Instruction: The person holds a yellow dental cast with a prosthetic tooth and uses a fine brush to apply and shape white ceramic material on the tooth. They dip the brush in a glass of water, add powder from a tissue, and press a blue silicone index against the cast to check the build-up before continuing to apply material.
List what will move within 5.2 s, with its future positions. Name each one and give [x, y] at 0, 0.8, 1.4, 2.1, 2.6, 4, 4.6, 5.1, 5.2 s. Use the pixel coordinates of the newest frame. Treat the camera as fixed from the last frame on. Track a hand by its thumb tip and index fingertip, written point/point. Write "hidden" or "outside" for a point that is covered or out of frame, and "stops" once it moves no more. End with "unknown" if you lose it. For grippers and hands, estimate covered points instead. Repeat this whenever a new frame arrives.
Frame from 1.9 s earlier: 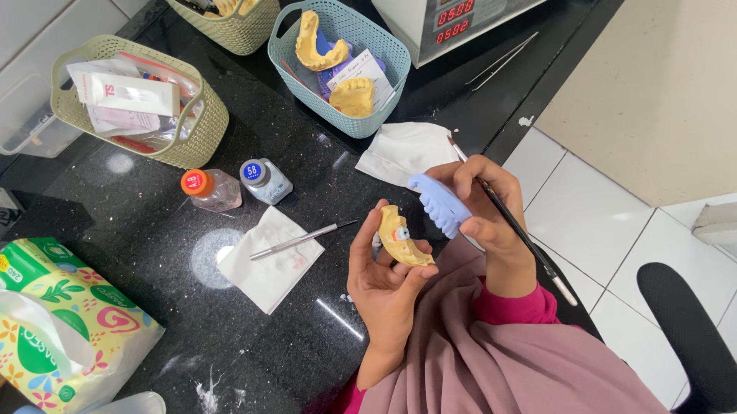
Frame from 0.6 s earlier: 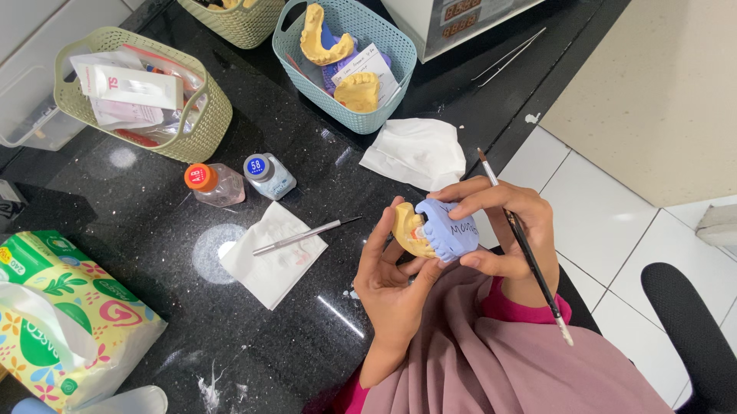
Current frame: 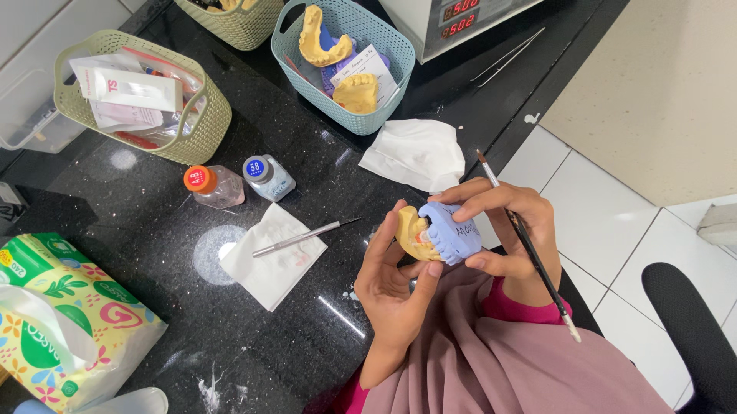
right hand: [467, 263]/[459, 214] [471, 261]/[462, 215] [474, 260]/[466, 216] [471, 260]/[463, 213] [472, 259]/[464, 216] [475, 262]/[471, 217] stops

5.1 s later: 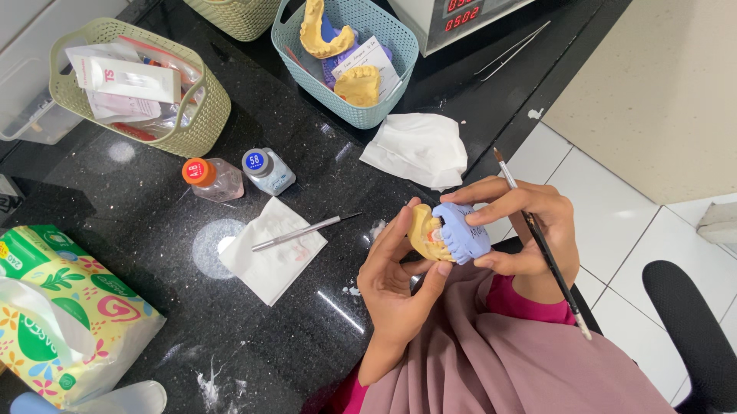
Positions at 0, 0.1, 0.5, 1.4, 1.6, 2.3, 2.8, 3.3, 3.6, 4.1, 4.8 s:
yellow dental cast with prosthetic tooth: [425, 236] [425, 236] [421, 232] [443, 248] [443, 248] [417, 240] [428, 244] [422, 242] [428, 243] [440, 254] [411, 304]
blue dental mould with handwriting: [462, 232] [461, 232] [456, 227] [471, 235] [471, 235] [446, 183] [395, 186] [351, 180] stops
fine black-handled brush: [542, 243] [542, 243] [535, 238] [536, 223] [538, 225] [515, 216] [446, 213] [394, 188] [421, 183] [421, 147] [105, 302]
left hand: [444, 258]/[410, 207] [444, 258]/[410, 207] [443, 257]/[403, 205] [462, 273]/[429, 231] [460, 272]/[428, 229] [424, 262]/[387, 202] [425, 271]/[405, 204] [418, 270]/[404, 201] [422, 274]/[410, 202] [436, 289]/[421, 206] [384, 339]/[411, 246]
right hand: [478, 263]/[476, 216] [478, 264]/[476, 217] [473, 258]/[469, 210] [496, 256]/[489, 219] [495, 260]/[490, 221] [448, 214]/[459, 171] [410, 218]/[396, 181] [369, 201]/[347, 176] [374, 172]/[355, 149] [378, 164]/[391, 145] [87, 349]/[106, 319]

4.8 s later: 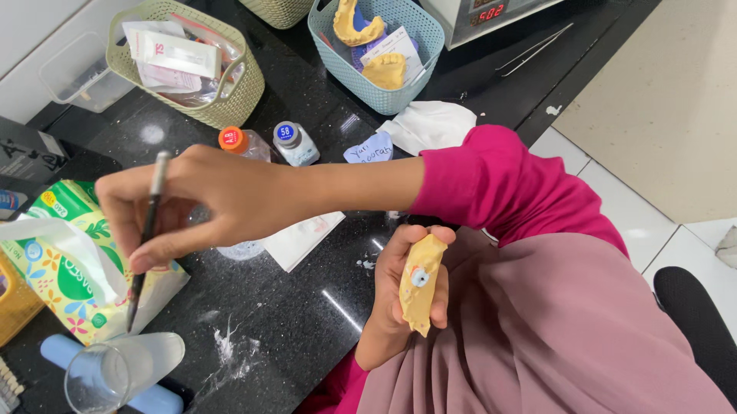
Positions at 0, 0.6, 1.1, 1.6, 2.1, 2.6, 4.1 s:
yellow dental cast with prosthetic tooth: [420, 282] [412, 293] [417, 287] [416, 270] [412, 236] [432, 250] [421, 244]
fine black-handled brush: [147, 236] [112, 333] [110, 282] [239, 178] [450, 22] [604, 215] [581, 251]
left hand: [392, 312]/[424, 228] [384, 330]/[412, 237] [390, 325]/[414, 232] [395, 308]/[411, 217] [401, 266]/[399, 190] [404, 267]/[433, 203] [404, 274]/[418, 204]
right hand: [131, 272]/[145, 253] [121, 349]/[107, 351] [94, 292]/[106, 290] [219, 184]/[237, 179] [430, 28]/[437, 12] [593, 237]/[575, 209] [543, 254]/[558, 235]

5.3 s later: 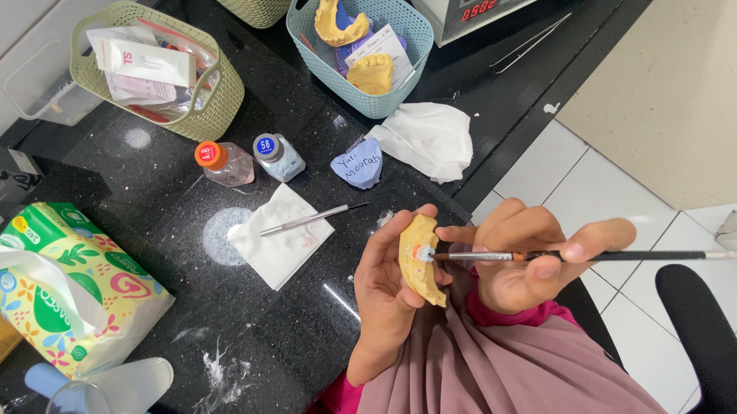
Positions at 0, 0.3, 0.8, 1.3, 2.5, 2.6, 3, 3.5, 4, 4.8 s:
fine black-handled brush: [582, 255] [581, 265] [579, 264] [580, 274] [579, 296] [579, 298] [578, 300] [576, 310] stops
left hand: [413, 297]/[405, 213] [429, 286]/[387, 213] [432, 291]/[392, 217] [434, 293]/[392, 219] [437, 285]/[376, 246] [437, 283]/[374, 248] [435, 283]/[372, 254] [433, 280]/[370, 258] stops
right hand: [552, 259]/[567, 238] [546, 260]/[567, 242] [532, 266]/[564, 250] [539, 271]/[570, 260] [546, 294]/[561, 273] [544, 294]/[561, 276] [538, 298]/[558, 280] [536, 302]/[558, 286] [528, 301]/[551, 287] [532, 307]/[554, 286]

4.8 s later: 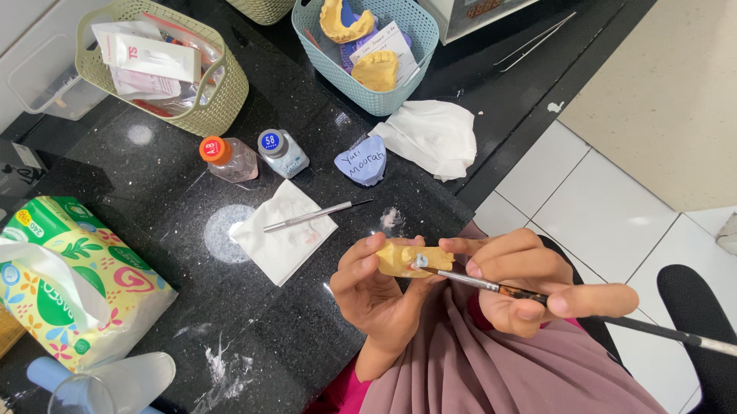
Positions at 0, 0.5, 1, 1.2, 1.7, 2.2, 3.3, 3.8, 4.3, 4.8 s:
yellow dental cast with prosthetic tooth: [413, 260] [412, 261] [408, 257] [406, 253] [432, 245] [466, 263] [439, 315] [398, 319] [384, 303] [388, 286]
fine black-handled brush: [576, 309] [576, 316] [533, 262] [498, 240] [520, 226] [529, 181] [95, 330] [82, 365] [92, 294] [265, 178]
left hand: [436, 277]/[373, 260] [436, 276]/[375, 260] [434, 274]/[367, 250] [430, 268]/[364, 249] [416, 270]/[391, 238] [443, 285]/[427, 255] [410, 338]/[398, 300] [376, 341]/[360, 303] [368, 327]/[351, 289] [372, 313]/[355, 275]
right hand: [535, 304]/[557, 284] [534, 309]/[537, 279] [515, 267]/[502, 243] [450, 257]/[473, 239] [472, 230]/[503, 223] [542, 168]/[529, 168] [100, 343]/[89, 330] [102, 382]/[95, 367] [78, 320]/[75, 301] [259, 193]/[252, 188]

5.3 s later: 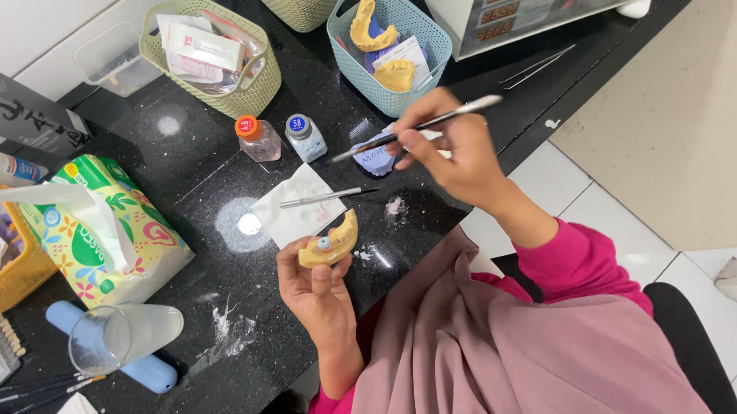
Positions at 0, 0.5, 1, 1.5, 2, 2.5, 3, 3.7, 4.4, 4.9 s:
yellow dental cast with prosthetic tooth: [330, 245] [326, 249] [296, 269] [295, 262] [308, 255] [328, 250] [333, 249] stops
fine black-handled brush: [415, 130] [468, 170] [442, 180] [459, 186] [482, 237] [483, 227] [510, 226] [508, 173] [487, 215] [483, 217]
left hand: [320, 268]/[306, 244] [314, 272]/[299, 249] [290, 286]/[271, 271] [289, 277]/[269, 267] [299, 273]/[283, 257] [316, 266]/[302, 249] [321, 264]/[307, 247] stops
right hand: [405, 139]/[406, 134] [452, 179]/[448, 173] [439, 189]/[431, 188] [440, 197]/[447, 187] [441, 227]/[457, 220] [437, 221]/[456, 216] [464, 212]/[481, 206] [478, 164]/[482, 165] [440, 212]/[460, 204] [437, 211]/[455, 204]

